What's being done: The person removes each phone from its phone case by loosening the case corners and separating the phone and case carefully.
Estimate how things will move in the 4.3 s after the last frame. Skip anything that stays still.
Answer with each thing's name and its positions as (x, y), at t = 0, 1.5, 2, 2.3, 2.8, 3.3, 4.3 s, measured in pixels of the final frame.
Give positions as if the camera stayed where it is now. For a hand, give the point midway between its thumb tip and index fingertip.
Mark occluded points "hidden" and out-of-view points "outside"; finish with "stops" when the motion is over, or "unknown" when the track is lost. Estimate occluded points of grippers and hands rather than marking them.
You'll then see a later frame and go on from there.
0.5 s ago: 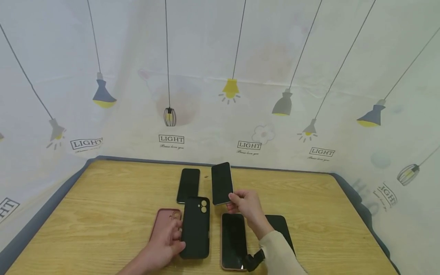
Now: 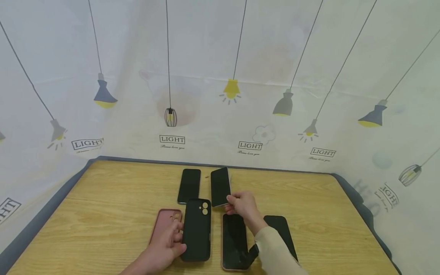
empty black phone case: (197, 230) (195, 230) (195, 232) (196, 234) (197, 238) (200, 240) (203, 242)

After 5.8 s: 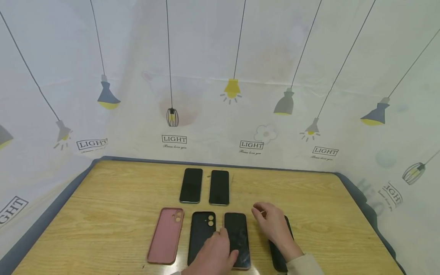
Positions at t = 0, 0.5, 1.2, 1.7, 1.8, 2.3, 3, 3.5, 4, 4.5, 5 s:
black smartphone: (237, 239) (237, 239) (239, 234) (243, 232) (244, 232) (245, 236) (233, 223) (231, 216) stops
pink phone case: (237, 241) (237, 241) (239, 236) (243, 235) (244, 235) (245, 238) (233, 223) (231, 217) stops
left hand: (231, 237) (237, 238) (240, 239) (239, 238) (241, 241) (238, 234) (227, 224) (225, 218) stops
right hand: (252, 205) (252, 208) (253, 208) (255, 206) (255, 206) (257, 204) (252, 199) (244, 192) stops

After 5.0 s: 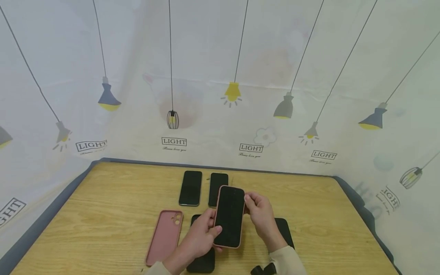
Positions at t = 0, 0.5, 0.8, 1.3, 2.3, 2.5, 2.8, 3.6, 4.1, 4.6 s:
black smartphone: (229, 217) (230, 217) (230, 216) (226, 211) (219, 202) (219, 201) (219, 199) (221, 200) stops
pink phone case: (229, 218) (229, 217) (230, 216) (226, 211) (219, 203) stops
left hand: (223, 218) (224, 218) (224, 218) (220, 213) (213, 203) (213, 203) (214, 202) (216, 203) stops
right hand: (242, 194) (241, 194) (240, 192) (238, 192) (228, 216) (229, 215) (229, 214) (232, 215) (234, 217) (234, 218)

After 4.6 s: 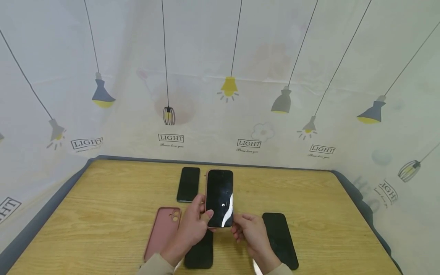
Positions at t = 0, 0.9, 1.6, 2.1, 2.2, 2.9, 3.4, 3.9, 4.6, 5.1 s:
black smartphone: (220, 199) (219, 200) (221, 198) (224, 197) (225, 197) (235, 189) (243, 183) (248, 181) (249, 182) (248, 185)
pink phone case: (219, 200) (217, 201) (205, 198) (208, 198) (209, 198) (216, 200) (218, 201) (221, 204) (224, 210) (226, 212)
left hand: (214, 202) (214, 203) (214, 202) (215, 205) (215, 204) (213, 205) (213, 207) (216, 210) (219, 215) (221, 218)
right hand: (232, 215) (228, 219) (228, 216) (232, 212) (233, 211) (244, 202) (251, 197) (255, 194) stops

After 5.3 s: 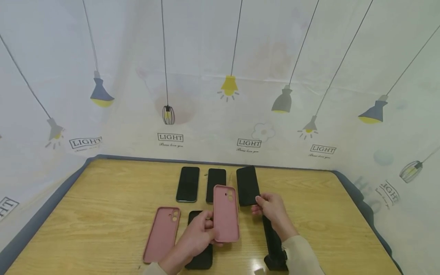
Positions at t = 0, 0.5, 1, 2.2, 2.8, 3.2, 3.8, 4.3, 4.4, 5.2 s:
pink phone case: (225, 213) (227, 213) (228, 216) (227, 218) (229, 220) (230, 226) (233, 237) (235, 244) stops
left hand: (221, 219) (221, 221) (221, 222) (222, 223) (223, 224) (224, 228) (227, 235) (228, 241) (228, 241) (227, 245)

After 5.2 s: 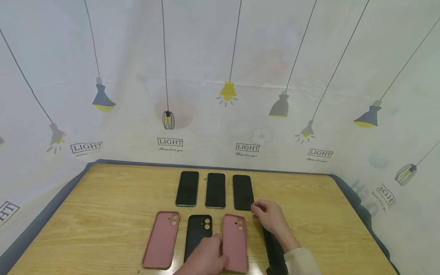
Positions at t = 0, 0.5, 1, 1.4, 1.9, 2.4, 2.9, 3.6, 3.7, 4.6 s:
pink phone case: (235, 243) (233, 231) stops
smartphone in black case: (274, 248) (274, 248) (274, 248) (274, 248) (274, 248) (274, 248) (280, 246) (278, 242) (278, 241) (254, 214)
left hand: (226, 249) (229, 244) (241, 244) (251, 244) (256, 244) (258, 246) (259, 244) (254, 232) (252, 231) (246, 221)
right hand: (251, 203) (259, 201) (274, 204) (281, 210) (282, 218) (282, 226) (280, 231) (278, 225) (277, 224) (259, 201)

